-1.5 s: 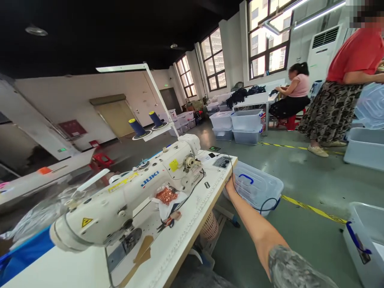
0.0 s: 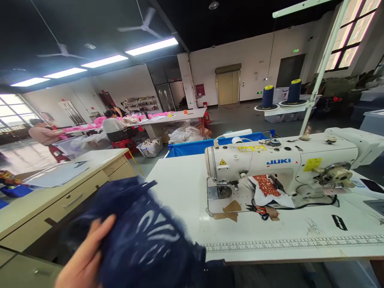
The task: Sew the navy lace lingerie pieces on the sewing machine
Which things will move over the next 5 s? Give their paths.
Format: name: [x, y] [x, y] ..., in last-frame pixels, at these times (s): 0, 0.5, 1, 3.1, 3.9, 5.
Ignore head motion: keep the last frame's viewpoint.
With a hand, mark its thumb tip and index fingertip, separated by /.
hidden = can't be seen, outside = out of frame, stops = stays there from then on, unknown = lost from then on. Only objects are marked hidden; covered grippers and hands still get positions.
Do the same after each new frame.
navy lace bra: hidden [195, 205] [201, 198] [206, 210] [200, 204] [204, 206]

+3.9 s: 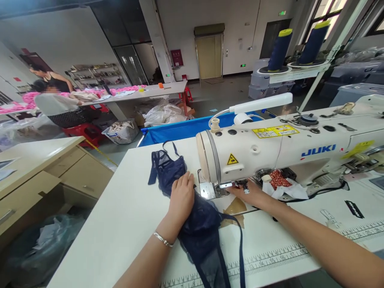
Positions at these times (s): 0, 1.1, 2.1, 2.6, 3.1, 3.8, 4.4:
navy lace bra: [193, 210] [199, 216] [198, 219] [199, 219] [200, 219] [196, 210] [212, 212]
left hand: [192, 186]/[197, 180] [217, 199]/[218, 199] [213, 198]/[219, 192] [214, 197]/[218, 190] [212, 198]/[217, 190] [195, 197]/[196, 185] [209, 196]/[212, 184]
right hand: [228, 187]/[227, 186] [220, 196]/[222, 201] [232, 190]/[223, 189] unknown

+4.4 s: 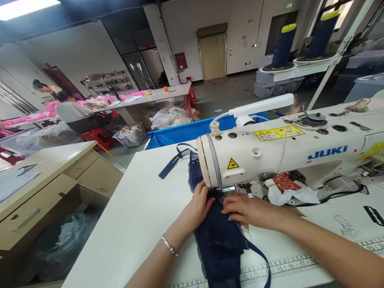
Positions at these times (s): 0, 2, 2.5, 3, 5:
right hand: [230, 221]/[223, 216] [227, 186]/[226, 183] stops

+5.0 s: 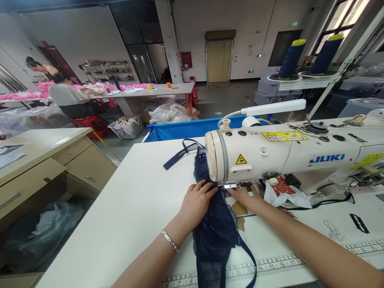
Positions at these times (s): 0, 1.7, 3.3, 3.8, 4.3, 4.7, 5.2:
navy lace bra: [213, 211] [212, 211] [201, 211] [189, 200] [186, 194] stops
left hand: [210, 195]/[218, 189] [210, 194]/[218, 189] [202, 194]/[205, 193] [204, 190]/[207, 183] [209, 193]/[213, 189] [217, 197]/[219, 197] [215, 196]/[217, 198]
right hand: [225, 183]/[223, 182] [225, 184]/[224, 183] [223, 196]/[221, 196] unknown

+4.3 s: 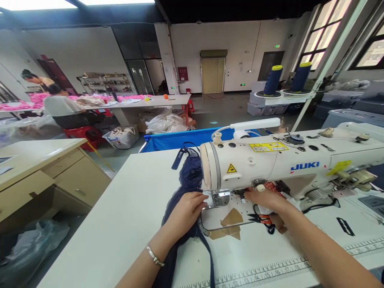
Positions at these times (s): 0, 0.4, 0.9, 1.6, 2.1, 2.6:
left hand: [206, 203]/[209, 198] [213, 207]/[215, 206] [212, 206]/[213, 207] [215, 207]/[214, 208] [211, 207]/[216, 203] [212, 208]/[216, 202]
right hand: [239, 190]/[237, 192] [216, 204]/[215, 207] [215, 204]/[216, 211] [218, 205]/[221, 212] unknown

